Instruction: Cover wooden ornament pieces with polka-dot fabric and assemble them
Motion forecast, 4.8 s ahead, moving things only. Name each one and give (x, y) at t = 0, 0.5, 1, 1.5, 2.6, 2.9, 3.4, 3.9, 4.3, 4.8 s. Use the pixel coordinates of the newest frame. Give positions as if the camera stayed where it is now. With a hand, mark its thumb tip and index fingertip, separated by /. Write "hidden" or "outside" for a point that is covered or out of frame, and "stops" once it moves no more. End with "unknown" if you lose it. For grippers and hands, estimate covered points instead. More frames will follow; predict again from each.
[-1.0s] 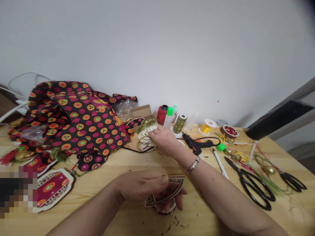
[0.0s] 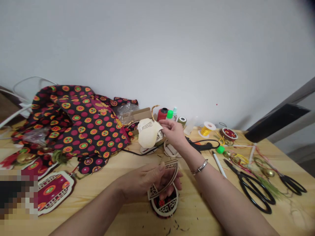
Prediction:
fan-shaped wooden lattice frame: (164, 179) (162, 175) (159, 168) (153, 157) (163, 185) (164, 185) (164, 185) (164, 191) (163, 198) (163, 195)
plain wooden ornament blanks: (149, 133) (148, 133) (148, 135) (148, 134) (149, 136) (149, 135) (146, 137) (140, 151) (135, 152) (135, 150)
left hand: (167, 166)/(183, 179) (164, 160)/(181, 172) (158, 149)/(177, 162) (149, 138)/(169, 147) (169, 170)/(183, 196) (169, 172)/(182, 195) (169, 171)/(182, 194) (170, 179)/(186, 205) (172, 188)/(190, 219) (170, 182)/(187, 212)
right hand: (159, 127)/(157, 123) (160, 129)/(159, 122) (159, 130)/(160, 124) (160, 131)/(160, 126) (159, 134)/(156, 129) (158, 133)/(156, 129) (157, 138)/(152, 132) (149, 147)/(146, 143) (134, 166)/(130, 151) (133, 164)/(125, 150)

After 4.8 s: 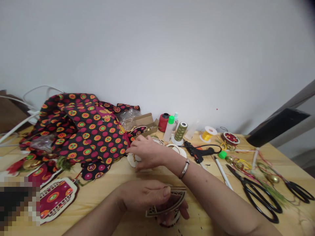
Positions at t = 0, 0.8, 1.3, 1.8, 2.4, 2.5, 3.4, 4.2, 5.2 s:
fan-shaped wooden lattice frame: (166, 202) (137, 147) (144, 144) (149, 150) (143, 147) (143, 148) (135, 139) (153, 140) (165, 154)
plain wooden ornament blanks: (137, 156) (157, 142) (156, 145) (159, 148) (157, 148) (157, 149) (171, 133) (173, 129) (222, 186)
green thread tassel: hidden hidden hidden hidden hidden hidden (155, 132) (162, 129) (219, 208)
left hand: (173, 189)/(191, 221) (127, 131)/(150, 133) (157, 151)/(151, 141) (159, 155)/(156, 146) (158, 152)/(152, 144) (157, 152)/(152, 144) (150, 136)/(143, 130) (169, 143)/(166, 135) (160, 136)/(176, 143)
right hand: (136, 170)/(128, 156) (152, 151)/(154, 132) (159, 156)/(158, 135) (163, 143)/(162, 148) (161, 153)/(164, 162) (160, 154)/(163, 163) (180, 135)/(182, 141) (179, 133)/(179, 137) (217, 157)/(207, 156)

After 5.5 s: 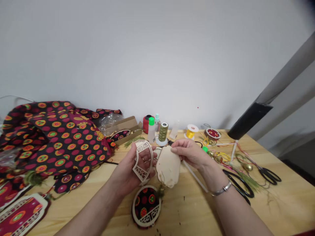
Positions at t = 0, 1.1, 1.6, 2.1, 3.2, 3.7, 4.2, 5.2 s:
fan-shaped wooden lattice frame: (143, 161) (140, 165) (139, 165) (138, 165) (132, 159) (133, 159) (130, 156) (140, 163)
plain wooden ornament blanks: (168, 166) (164, 155) (163, 154) (162, 153) (155, 145) (154, 144) (149, 137) (156, 141)
green thread tassel: (160, 193) (172, 186) (171, 181) (170, 180) (166, 160) (165, 161) (171, 154) (169, 163)
left hand: (137, 145)/(154, 148) (135, 148)/(158, 155) (135, 147)/(156, 153) (134, 147)/(156, 153) (124, 143)/(143, 143) (125, 143)/(144, 143) (122, 142)/(143, 143) (130, 151)/(152, 147)
right hand: (171, 150)/(172, 151) (180, 132)/(172, 141) (178, 134)/(180, 140) (170, 142)/(173, 144) (173, 141)/(171, 146) (166, 151)/(166, 154) (182, 143)/(179, 148) (163, 150)/(163, 158)

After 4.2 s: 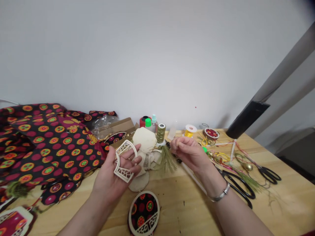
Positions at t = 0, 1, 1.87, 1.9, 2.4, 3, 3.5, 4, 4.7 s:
fan-shaped wooden lattice frame: (125, 161) (136, 168) (132, 166) (132, 166) (137, 171) (137, 165) (119, 159) (108, 156) (101, 156)
plain wooden ornament blanks: (145, 140) (153, 144) (152, 147) (152, 147) (159, 152) (159, 149) (164, 149) (159, 151) (138, 152)
green thread tassel: (167, 159) (167, 168) (172, 177) (174, 175) stops
left hand: (116, 146)/(139, 146) (124, 156)/(149, 150) (125, 149)/(148, 150) (125, 149)/(148, 150) (130, 151)/(152, 156) (130, 151)/(148, 150) (108, 147)/(130, 143) (92, 146)/(118, 138) (84, 145)/(115, 136)
right hand: (180, 146)/(177, 151) (160, 153)/(160, 161) (170, 164)/(183, 170) (170, 164)/(183, 170) (165, 149)/(167, 153) (165, 146)/(167, 151) (169, 145)/(168, 146) (164, 148)/(168, 159) (144, 149)/(144, 151)

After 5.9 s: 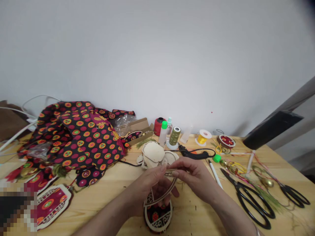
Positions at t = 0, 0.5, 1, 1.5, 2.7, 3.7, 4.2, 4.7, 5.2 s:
fan-shaped wooden lattice frame: (160, 189) (172, 180) (175, 187) (173, 196) stops
fan-shaped ornament with polka-dot fabric: (133, 136) (137, 134) (136, 128) (136, 143) (153, 169) (155, 171) (155, 170) (150, 166) (151, 166)
left hand: (167, 167)/(179, 175) (140, 130)/(136, 132) (137, 122)/(132, 123) (135, 136)/(143, 133) (153, 162)/(157, 158) (153, 165)/(153, 161) (154, 167)/(154, 155) (144, 160)/(154, 156) (144, 157)/(153, 157)
right hand: (171, 172)/(167, 170) (179, 165)/(177, 168) (180, 172)/(175, 168) (175, 168)/(171, 161) (151, 182)/(155, 153) (155, 184)/(155, 156) (156, 181)/(156, 159) (157, 177)/(160, 156) (158, 176)/(159, 157)

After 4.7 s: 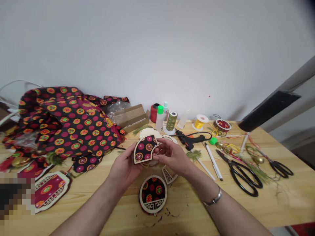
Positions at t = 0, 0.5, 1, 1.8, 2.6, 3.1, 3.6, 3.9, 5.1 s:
fan-shaped ornament with polka-dot fabric: (146, 149) (147, 149) (153, 152) (157, 153) (156, 156) (153, 153) (151, 149) (154, 150) (158, 151)
left hand: (140, 144)/(150, 140) (139, 142)/(149, 140) (148, 149)/(152, 140) (159, 164)/(158, 141) (155, 161)/(154, 141) (151, 152)/(151, 136) (148, 150)/(147, 135) (152, 155)/(149, 136) (157, 161)/(155, 139)
right hand: (153, 159)/(156, 140) (154, 158)/(156, 142) (156, 151)/(155, 142) (160, 161)/(153, 144) (163, 155)/(153, 145) (151, 166)/(153, 141) (156, 160)/(152, 142) (160, 158)/(153, 146) (164, 156)/(163, 159)

